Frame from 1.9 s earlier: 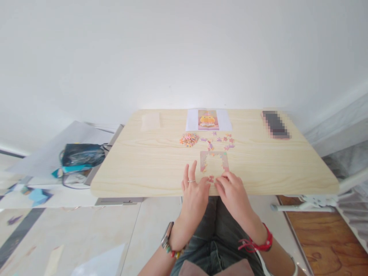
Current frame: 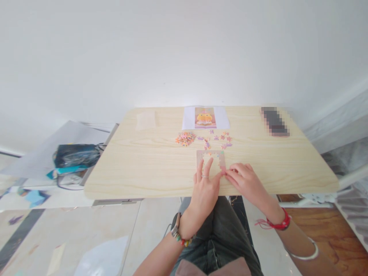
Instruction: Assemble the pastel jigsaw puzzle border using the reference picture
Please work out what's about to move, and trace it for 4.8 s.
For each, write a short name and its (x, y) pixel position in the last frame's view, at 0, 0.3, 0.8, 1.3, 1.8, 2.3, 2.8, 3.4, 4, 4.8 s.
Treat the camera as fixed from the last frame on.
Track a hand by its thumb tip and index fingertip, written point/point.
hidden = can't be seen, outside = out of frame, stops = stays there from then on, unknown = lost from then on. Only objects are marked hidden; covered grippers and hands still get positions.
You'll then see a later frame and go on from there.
dark pink puzzle piece: (224, 174) (224, 173) (224, 174) (224, 174) (225, 174) (234, 163) (231, 152) stops
pink and yellow puzzle piece: (227, 134) (227, 134) (227, 134) (227, 134) (227, 134) (227, 134) (227, 134) (227, 133) (222, 171) (223, 172)
left hand: (215, 181)/(222, 172) (215, 181)/(224, 171) (215, 180)/(224, 171) (215, 180)/(224, 170) (213, 177)/(225, 169) (211, 175)/(225, 168) (196, 175)/(204, 166) (196, 177)/(204, 165) (209, 185)/(219, 175) (212, 184)/(223, 172)
right hand: (228, 175)/(225, 175) (227, 175)/(225, 175) (228, 175)/(225, 175) (228, 175)/(224, 174) (227, 174)/(225, 175) (237, 165)/(237, 165) (232, 143)/(230, 143) (227, 131)/(230, 136) (226, 173)/(224, 174) (227, 174)/(222, 172)

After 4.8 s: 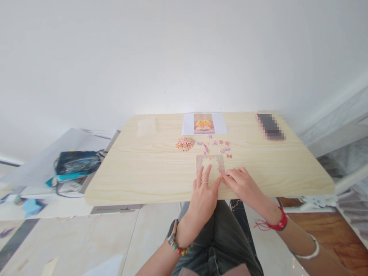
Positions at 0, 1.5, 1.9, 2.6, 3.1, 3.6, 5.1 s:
mauve and orange puzzle piece: (206, 149) (206, 149) (205, 149) (206, 160) (199, 178) stops
left hand: (212, 188)/(222, 176) (195, 172)/(196, 160) (191, 174)/(192, 163) (197, 175)/(197, 166) (193, 179)/(197, 172) (196, 177)/(198, 173) (196, 170)/(198, 158)
right hand: (226, 178)/(221, 176) (218, 159)/(215, 158) (207, 151)/(205, 153) (208, 159)/(210, 161) (202, 177)/(205, 181) (202, 178)/(205, 182) (223, 172)/(219, 165)

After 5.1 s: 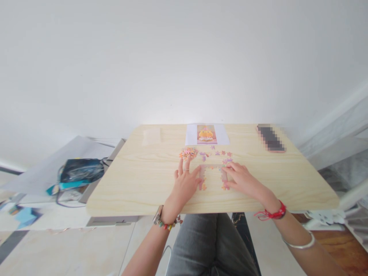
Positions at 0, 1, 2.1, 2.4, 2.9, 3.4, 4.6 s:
pink puzzle piece: (224, 153) (223, 152) (225, 185) (224, 189) (209, 198) (208, 199) (203, 194)
left hand: (199, 180)/(201, 168) (193, 186)/(195, 175) (212, 202)/(218, 191) (203, 195)/(208, 184) (194, 198)/(197, 189) (200, 204)/(202, 200) (200, 192)/(202, 188)
right hand: (226, 182)/(221, 175) (222, 155)/(223, 155) (228, 192)/(227, 192) (225, 193)/(225, 192) (207, 198)/(212, 198) (210, 198)/(213, 201) (206, 192)/(207, 195)

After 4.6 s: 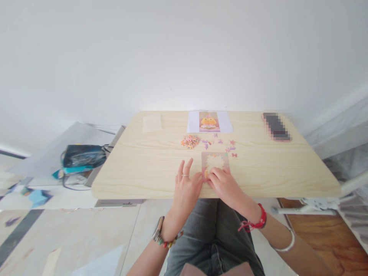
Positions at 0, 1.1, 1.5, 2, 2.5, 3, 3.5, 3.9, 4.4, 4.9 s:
rose puzzle piece: (233, 143) (233, 143) (233, 143) (233, 142) (240, 163) (238, 166) (238, 166) (237, 166) (237, 167) (231, 178)
left hand: (202, 178)/(203, 175) (202, 171)/(204, 161) (199, 169)/(203, 156) (196, 173)/(198, 161) (198, 175)/(198, 162) (197, 180)/(202, 169) (196, 179)/(200, 169) (196, 180)/(199, 169) (197, 180)/(200, 169) (215, 186)/(220, 178)
right hand: (208, 179)/(209, 182) (228, 170)/(223, 160) (236, 148)/(231, 146) (234, 143)/(234, 144) (242, 164)/(244, 167) (241, 167)/(240, 168) (240, 167)/(241, 169) (240, 167)/(241, 170) (238, 166)/(236, 169) (232, 180)/(231, 180)

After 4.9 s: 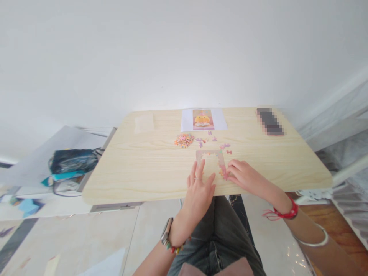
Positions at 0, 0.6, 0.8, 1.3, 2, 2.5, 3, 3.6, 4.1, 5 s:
dark pink puzzle piece: (229, 152) (229, 152) (229, 152) (229, 152) (229, 152) (229, 152) (228, 153) (226, 181) stops
left hand: (210, 185)/(215, 177) (217, 188)/(226, 174) (217, 187)/(225, 174) (197, 171)/(199, 158) (197, 167)/(197, 153) (189, 160)/(188, 146) (188, 171)/(190, 174) (211, 187)/(213, 188) (218, 194)/(218, 199) (220, 191)/(225, 179)
right hand: (227, 178)/(227, 178) (227, 177)/(226, 179) (227, 177)/(225, 178) (229, 170)/(222, 159) (222, 166)/(218, 154) (232, 153)/(227, 145) (231, 154)/(230, 156) (229, 182)/(228, 182) (228, 180)/(227, 181) (229, 179)/(229, 181)

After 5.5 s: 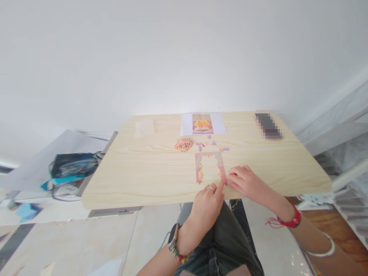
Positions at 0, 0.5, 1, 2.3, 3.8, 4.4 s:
purple puzzle piece: (200, 149) (200, 149) (205, 153) (199, 186) stops
left hand: (219, 195)/(224, 182) (201, 185)/(204, 178) (196, 183)/(199, 179) (194, 189)/(197, 189) (195, 184)/(198, 170) (198, 182)/(199, 168)
right hand: (230, 182)/(229, 184) (210, 145)/(207, 147) (208, 153)/(209, 154) (202, 183)/(203, 186) (224, 170)/(218, 159) (223, 171)/(217, 158)

